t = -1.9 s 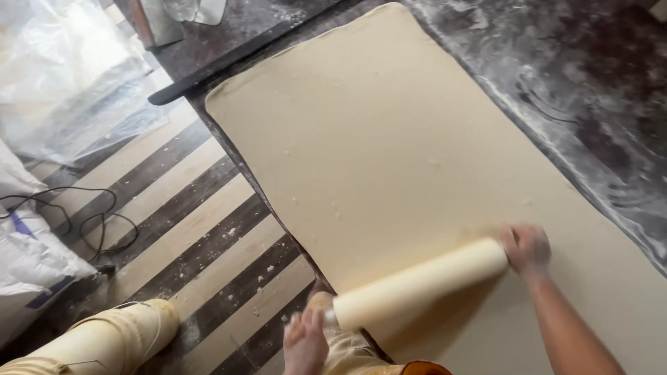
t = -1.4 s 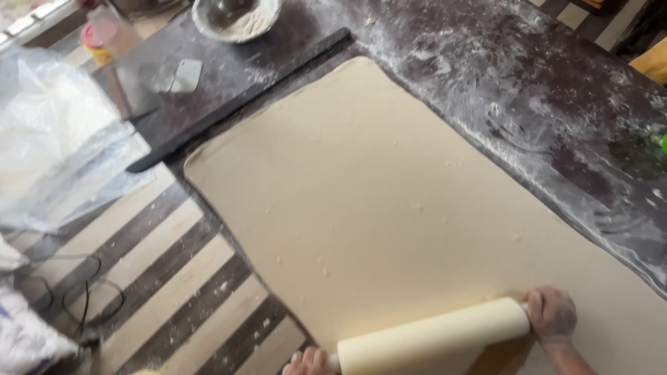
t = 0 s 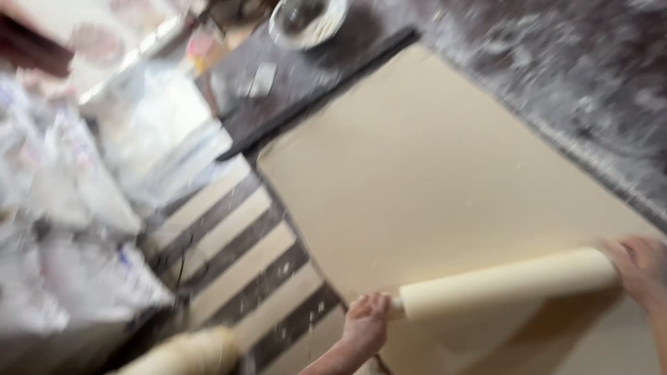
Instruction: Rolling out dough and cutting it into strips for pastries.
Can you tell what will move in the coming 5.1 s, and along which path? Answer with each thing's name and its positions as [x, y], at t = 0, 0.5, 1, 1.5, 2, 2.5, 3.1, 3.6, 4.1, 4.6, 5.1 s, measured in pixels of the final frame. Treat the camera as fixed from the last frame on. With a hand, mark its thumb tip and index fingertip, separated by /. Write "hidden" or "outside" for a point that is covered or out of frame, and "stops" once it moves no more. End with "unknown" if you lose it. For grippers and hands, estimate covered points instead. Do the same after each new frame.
white rolling pin: [508, 284] outside [416, 182] [341, 141] [416, 304] [455, 289] [457, 334] [410, 179] [326, 46] [434, 234] [467, 288]
left hand: [377, 319]/[382, 301] outside [318, 258]/[316, 250] [252, 211]/[251, 200] [300, 337]/[298, 325] [336, 267]/[337, 258] [342, 360]/[338, 340] [310, 210]/[314, 203] [253, 102]/[254, 92] [334, 267]/[336, 254] unknown

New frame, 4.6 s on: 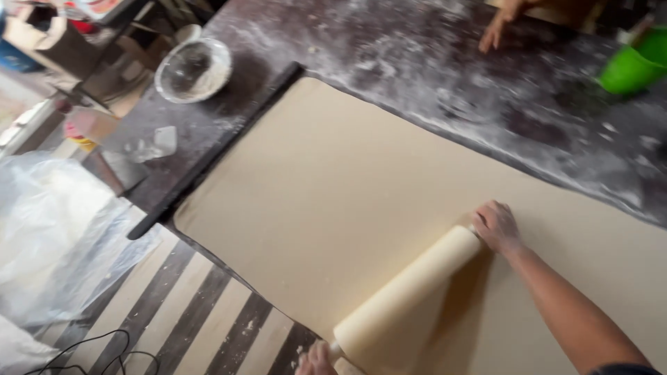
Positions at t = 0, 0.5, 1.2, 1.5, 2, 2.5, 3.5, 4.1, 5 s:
white rolling pin: [406, 291] [453, 329] [386, 122] [399, 187] outside [473, 305] [508, 332] outside [569, 211]
right hand: [473, 215]/[476, 216] [545, 279]/[543, 284] [466, 111]/[470, 112] [482, 169]/[485, 169] outside [587, 333]/[590, 340] [638, 357]/[630, 359] outside outside

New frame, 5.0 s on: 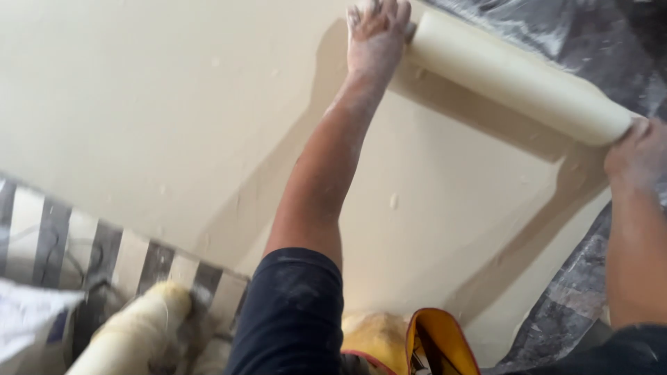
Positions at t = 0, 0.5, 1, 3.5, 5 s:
white rolling pin: [521, 79] [434, 370] [339, 332] outside outside
large sheet of dough: [250, 135] [250, 135] [250, 135] outside outside
left hand: [398, 29]/[403, 5] [325, 270]/[333, 253] [282, 289]/[281, 281] outside unknown
right hand: [641, 130]/[635, 133] [548, 294]/[549, 296] [503, 196]/[506, 205] [361, 123]/[368, 124] [504, 208]/[513, 194]

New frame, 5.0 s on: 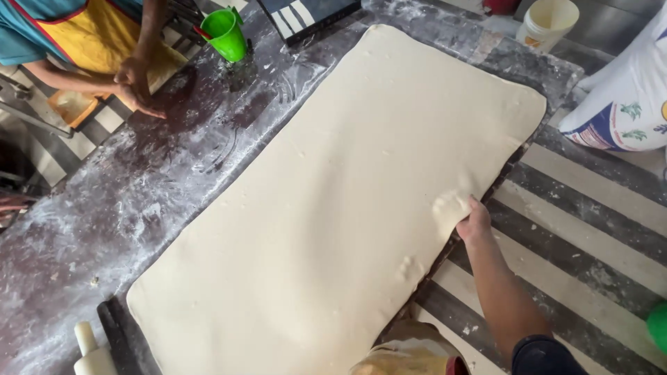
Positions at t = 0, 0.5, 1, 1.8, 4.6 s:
large sheet of dough: [333, 203] [337, 225] [355, 248] [363, 241] [340, 215]
long black straightedge: [117, 342] [117, 342] [117, 342] [117, 342] [545, 180]
wooden-handled dough scraper: hidden hidden hidden outside [377, 367]
right hand: [471, 196]/[462, 191] [498, 170]/[493, 168] [474, 215]/[466, 214] [420, 312]/[414, 317] [566, 287]/[560, 269]

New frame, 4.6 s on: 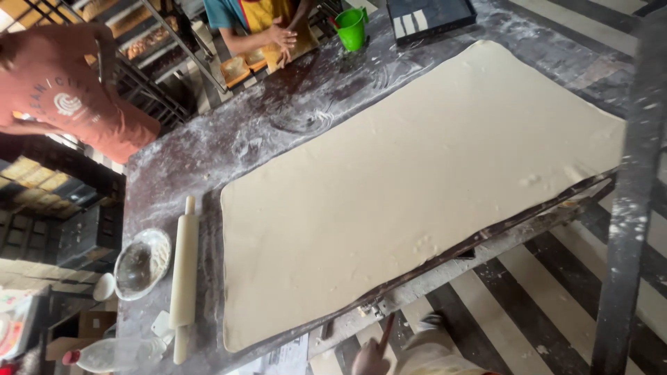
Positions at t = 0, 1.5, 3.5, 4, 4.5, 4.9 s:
long black straightedge: [632, 203] [651, 109] [631, 101] [633, 113] [661, 90] [640, 94]
wooden-handled dough scraper: [389, 333] [582, 283] hidden hidden [656, 341] [662, 298]
left hand: [380, 356]/[386, 321] [599, 293]/[577, 295] unknown
right hand: [629, 345]/[630, 324] outside outside outside outside outside

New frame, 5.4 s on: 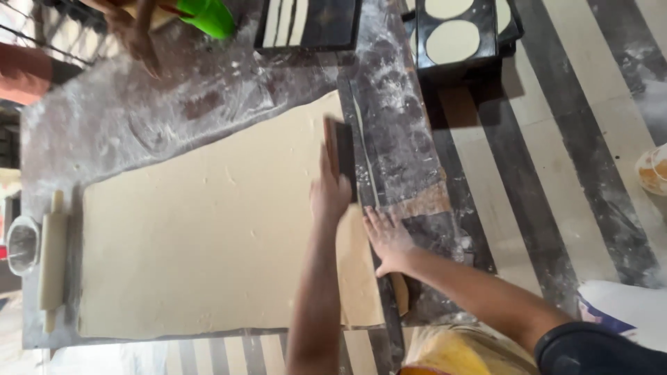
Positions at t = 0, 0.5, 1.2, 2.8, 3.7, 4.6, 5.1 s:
long black straightedge: [368, 208] [366, 219] [375, 222] [375, 200] [382, 229] [372, 221] [375, 213]
wooden-handled dough scraper: [339, 156] [349, 104] [374, 187] hidden outside outside outside
thin strip of dough: hidden hidden hidden [404, 205] [449, 274] stops
left hand: [344, 187]/[321, 153] [358, 126]/[342, 92] [388, 221]/[366, 181] unknown
right hand: [381, 285]/[367, 223] [378, 293]/[365, 233] [398, 281]/[392, 256] [402, 177]/[404, 172] [394, 324]/[377, 311] [392, 324]/[379, 315] [391, 326]/[382, 309]

